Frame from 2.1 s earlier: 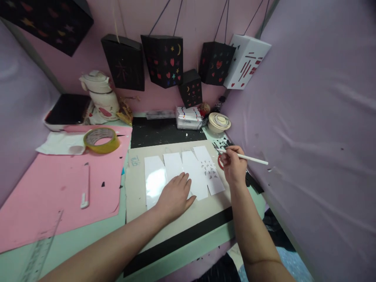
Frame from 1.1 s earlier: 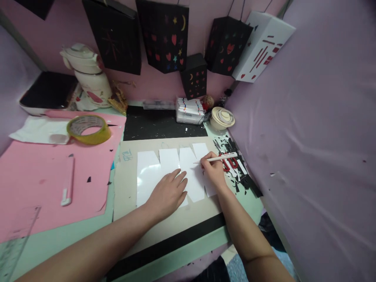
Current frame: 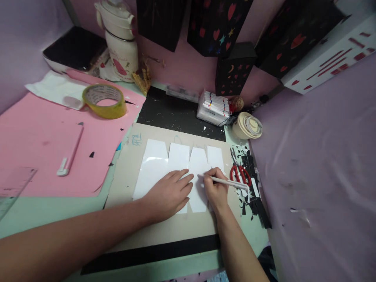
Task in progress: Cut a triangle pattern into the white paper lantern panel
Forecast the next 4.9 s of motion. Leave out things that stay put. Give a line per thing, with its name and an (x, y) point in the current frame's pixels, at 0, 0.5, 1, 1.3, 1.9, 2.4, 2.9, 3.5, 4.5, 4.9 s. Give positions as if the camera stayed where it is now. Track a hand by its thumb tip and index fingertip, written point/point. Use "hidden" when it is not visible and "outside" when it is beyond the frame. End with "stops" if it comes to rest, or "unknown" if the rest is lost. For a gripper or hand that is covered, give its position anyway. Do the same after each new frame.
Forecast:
white pen: (224, 181) (223, 181) (223, 181) (224, 182) (224, 182) (224, 183) (223, 183) (238, 185) (228, 176) (228, 176)
right hand: (206, 175)/(207, 181) (204, 174)/(206, 181) (205, 177)/(206, 182) (206, 176)/(207, 182) (205, 175)/(207, 182) (206, 176)/(208, 183) (205, 178)/(207, 184) (222, 170)/(222, 167) (211, 170)/(215, 177) (212, 169)/(214, 176)

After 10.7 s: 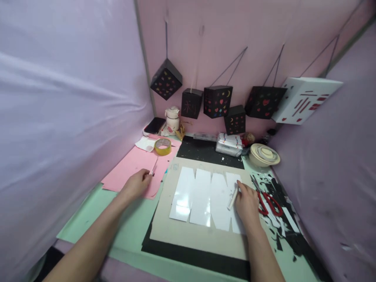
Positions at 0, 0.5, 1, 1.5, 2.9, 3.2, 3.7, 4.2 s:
white pen: (234, 197) (237, 192) (240, 188) (243, 183) stops
pink pen-style craft knife: (154, 166) (218, 204) (249, 204) (251, 199) (239, 201) stops
left hand: (156, 175)/(153, 173) (222, 207)/(225, 213) (216, 228)/(224, 209) (211, 238)/(220, 211) (216, 216)/(219, 203) stops
right hand: (240, 193)/(236, 182) (223, 202)/(222, 188) (239, 192)/(235, 187) (238, 192)/(237, 187) (224, 190)/(226, 195) stops

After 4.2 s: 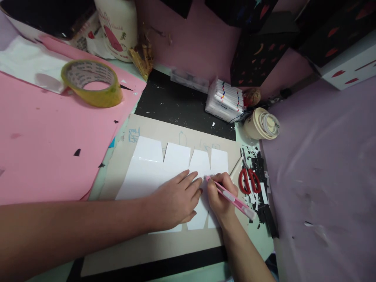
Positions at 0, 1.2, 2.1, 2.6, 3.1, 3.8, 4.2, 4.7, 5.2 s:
pink pen-style craft knife: (230, 197) (230, 197) (231, 197) (230, 198) (229, 196) (235, 194) (233, 188) (235, 191) (234, 192)
right hand: (211, 180)/(213, 187) (211, 179)/(213, 186) (211, 178)/(213, 186) (211, 181)/(214, 189) (211, 178)/(213, 186) (216, 176)/(217, 181) (214, 176)/(214, 174) (215, 177)/(218, 186) (215, 177)/(216, 185)

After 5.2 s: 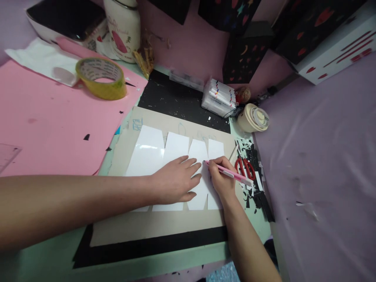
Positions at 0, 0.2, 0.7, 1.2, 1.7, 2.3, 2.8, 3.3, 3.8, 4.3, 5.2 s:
right hand: (212, 161)/(212, 169) (211, 161)/(212, 169) (211, 162)/(211, 169) (206, 163)/(206, 166) (206, 164)/(208, 170) (208, 166)/(212, 171) (208, 163)/(210, 168) (207, 163)/(209, 167) (207, 163)/(209, 168) (207, 164)/(210, 170) (213, 161)/(214, 161)

